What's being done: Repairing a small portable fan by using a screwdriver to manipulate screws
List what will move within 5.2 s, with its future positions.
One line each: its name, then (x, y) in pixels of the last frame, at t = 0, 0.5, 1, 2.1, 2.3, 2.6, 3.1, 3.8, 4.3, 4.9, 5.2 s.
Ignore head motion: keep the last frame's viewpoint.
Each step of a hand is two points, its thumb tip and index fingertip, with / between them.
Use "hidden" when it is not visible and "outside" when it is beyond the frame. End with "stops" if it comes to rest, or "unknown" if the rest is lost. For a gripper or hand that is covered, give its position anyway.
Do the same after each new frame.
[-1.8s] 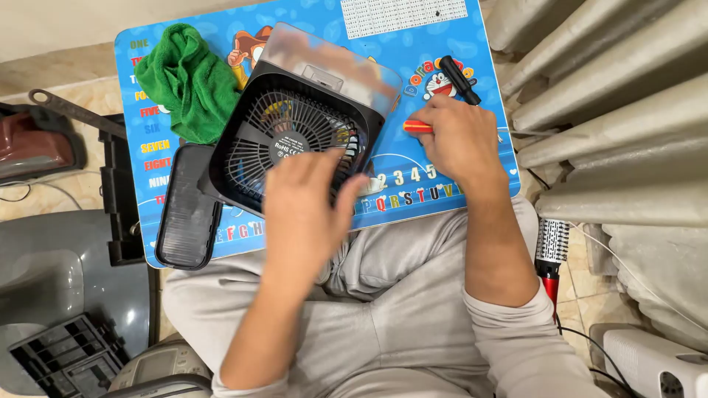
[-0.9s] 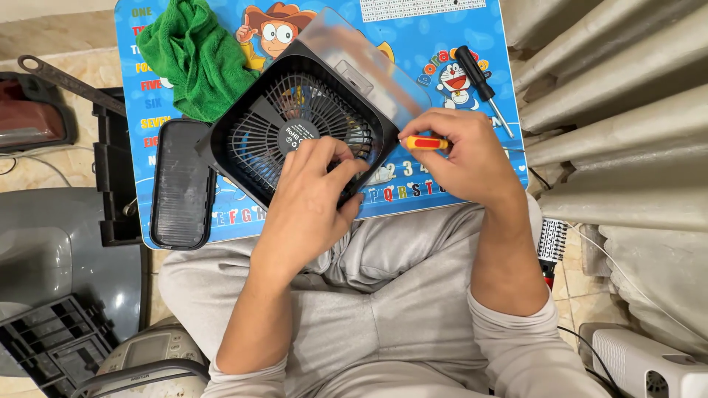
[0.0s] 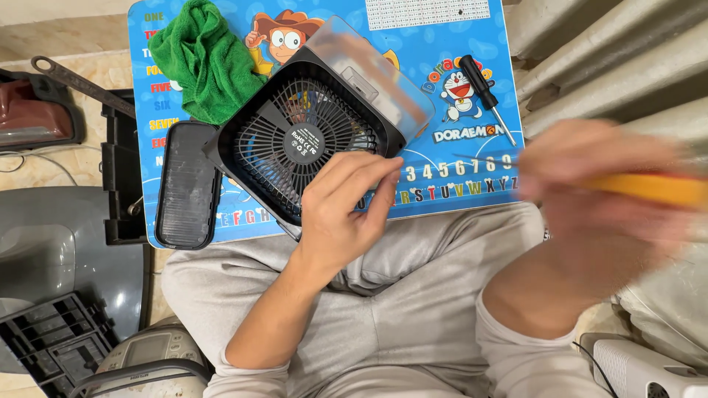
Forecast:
long screwdriver with red and yellow handle: (625, 188) (667, 146) (670, 149) (623, 142) (633, 130) (633, 135) (579, 135) (587, 119) (576, 117) (528, 112) (550, 104)
left hand: (393, 171)/(400, 163) (384, 165)/(390, 152) (382, 167)/(396, 158) (400, 172)/(416, 158) (407, 170)/(416, 158) (407, 164)/(414, 152) (396, 162)/(421, 130) (405, 151)/(425, 127) (407, 146)/(419, 131) stops
right hand: (618, 204)/(560, 173) (610, 149)/(557, 131) (631, 148)/(583, 135) (649, 156)/(612, 148) (635, 146)/(588, 167) (631, 146)/(602, 129) (552, 133)/(651, 111) (557, 124)/(678, 101) (550, 125)/(658, 96) (512, 122)/(570, 79) (533, 110)/(611, 66)

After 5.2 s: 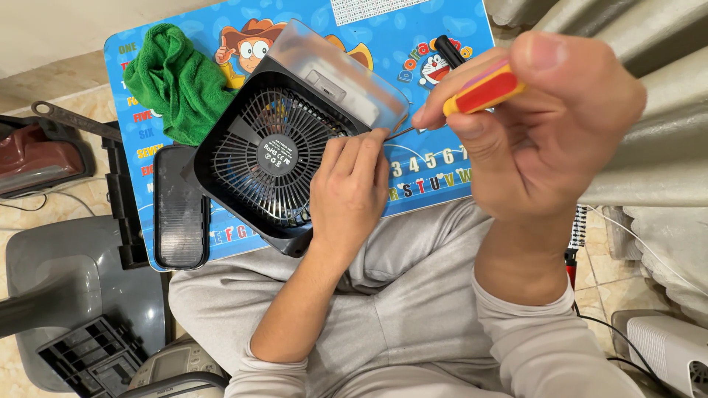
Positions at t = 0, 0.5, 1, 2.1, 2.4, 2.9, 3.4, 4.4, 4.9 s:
long screwdriver with red and yellow handle: (476, 96) (478, 101) (443, 103) (426, 87) (412, 97) (434, 88) (421, 97) (412, 96) (423, 98)
right hand: (464, 103)/(526, 47) (473, 113)/(520, 62) (446, 115)/(469, 77) (394, 101)/(454, 50) (384, 115)/(434, 74) (397, 86)/(461, 66) (389, 108)/(451, 72) (390, 126)/(448, 71) (387, 108)/(445, 63)

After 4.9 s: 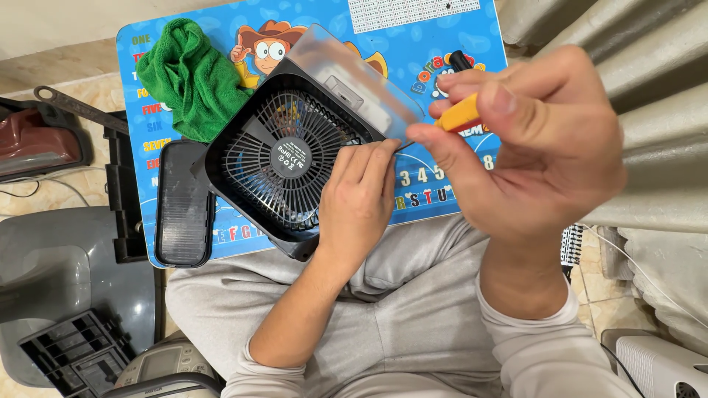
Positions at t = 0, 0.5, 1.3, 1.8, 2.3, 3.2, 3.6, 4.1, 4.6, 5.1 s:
long screwdriver with red and yellow handle: (457, 115) (452, 109) (453, 112) (460, 105) (458, 115) (458, 112) (446, 122) (441, 122) (457, 107) (458, 115)
left hand: (390, 159)/(397, 141) (389, 161)/(395, 140) (385, 165)/(396, 135) (383, 167)/(397, 136) (380, 170)/(396, 136) (383, 164)/(391, 139) stops
right hand: (415, 120)/(488, 84) (428, 120)/(477, 78) (413, 116)/(472, 85) (434, 119)/(492, 78) (412, 121)/(478, 85) (418, 126)/(484, 80) (411, 132)/(462, 95) (402, 133)/(456, 101) (408, 120)/(476, 80) (401, 140)/(501, 107)

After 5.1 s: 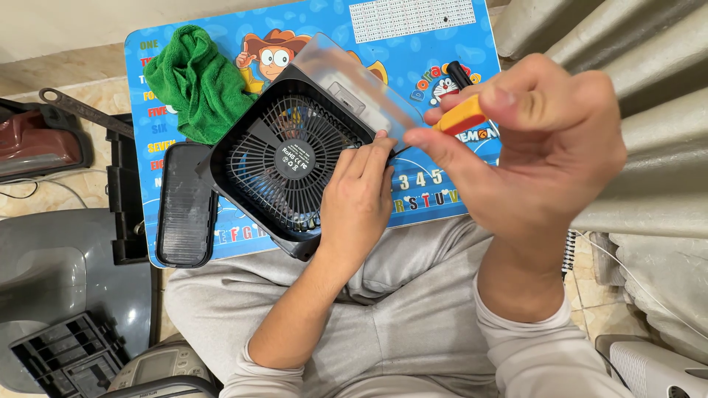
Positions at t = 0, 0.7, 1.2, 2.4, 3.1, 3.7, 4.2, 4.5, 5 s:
small black portable fan with translucent tank: (309, 142) (308, 143) (308, 143) (308, 143) (308, 143) (308, 145) (323, 142) (318, 149) (319, 133)
long screwdriver with red and yellow handle: (458, 117) (452, 108) (452, 111) (450, 113) (437, 117) (628, 136) (461, 96) (449, 98) (460, 89)
left hand: (383, 167)/(391, 141) (384, 167)/(390, 141) (384, 169)/(392, 143) (385, 169)/(392, 141) (386, 168)/(390, 141) (385, 170)/(390, 144) (287, 126)/(273, 102) (231, 147)/(227, 140) (256, 187)/(244, 168)
right hand: (404, 141)/(497, 109) (424, 128)/(485, 90) (407, 122)/(473, 80) (398, 123)/(471, 91) (400, 122)/(453, 104) (558, 111)/(562, 124) (452, 121)/(448, 114) (449, 120)/(452, 116) (455, 110)/(452, 108)

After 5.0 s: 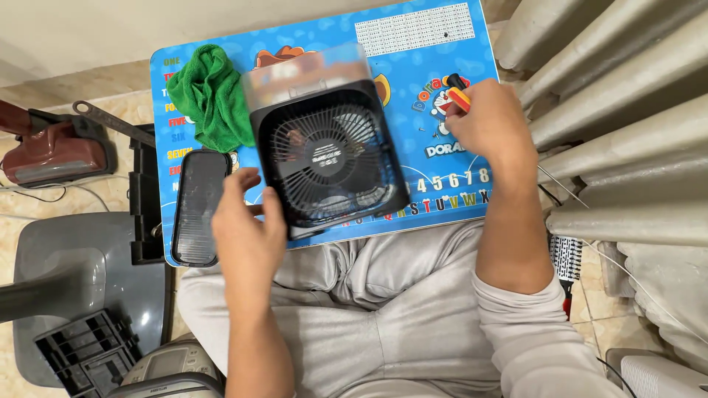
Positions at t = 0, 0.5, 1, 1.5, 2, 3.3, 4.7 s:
small black portable fan with translucent tank: (323, 142) (337, 113) stops
long screwdriver with red and yellow handle: (460, 101) (430, 179) (372, 199) (380, 200) (424, 169) (493, 203) (423, 223)
left hand: (265, 192)/(254, 174) (316, 182)/(316, 166) (340, 214)/(341, 210) (339, 213)/(338, 213) (348, 216)/(349, 211) (350, 216)/(335, 217) (350, 214)/(339, 221)
right hand: (456, 121)/(453, 119) (385, 183)/(382, 189) (349, 209)/(347, 209) (347, 211)/(342, 206) (385, 165)/(384, 188) (525, 253)/(480, 189) (374, 230)/(394, 185)

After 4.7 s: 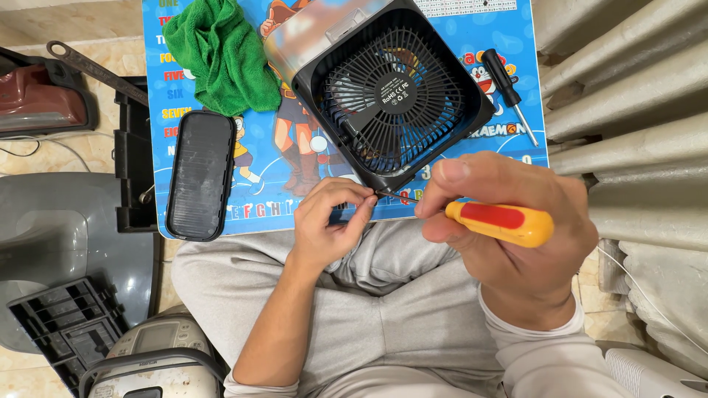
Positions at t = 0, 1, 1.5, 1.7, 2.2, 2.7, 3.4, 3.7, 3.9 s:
long screwdriver with red and yellow handle: (487, 219) (452, 186) (449, 190) (453, 190) (436, 198) (447, 194) (452, 199) (443, 213) (446, 201)
left hand: (373, 197)/(361, 204) (385, 201)/(379, 177) stops
right hand: (425, 222)/(455, 172) (428, 195)/(480, 174) (416, 200)/(446, 184) (419, 197)/(483, 179) (400, 219)/(464, 190) (407, 205)/(461, 191) (407, 209)/(477, 191) (418, 229)/(473, 217) (397, 215)/(457, 200)

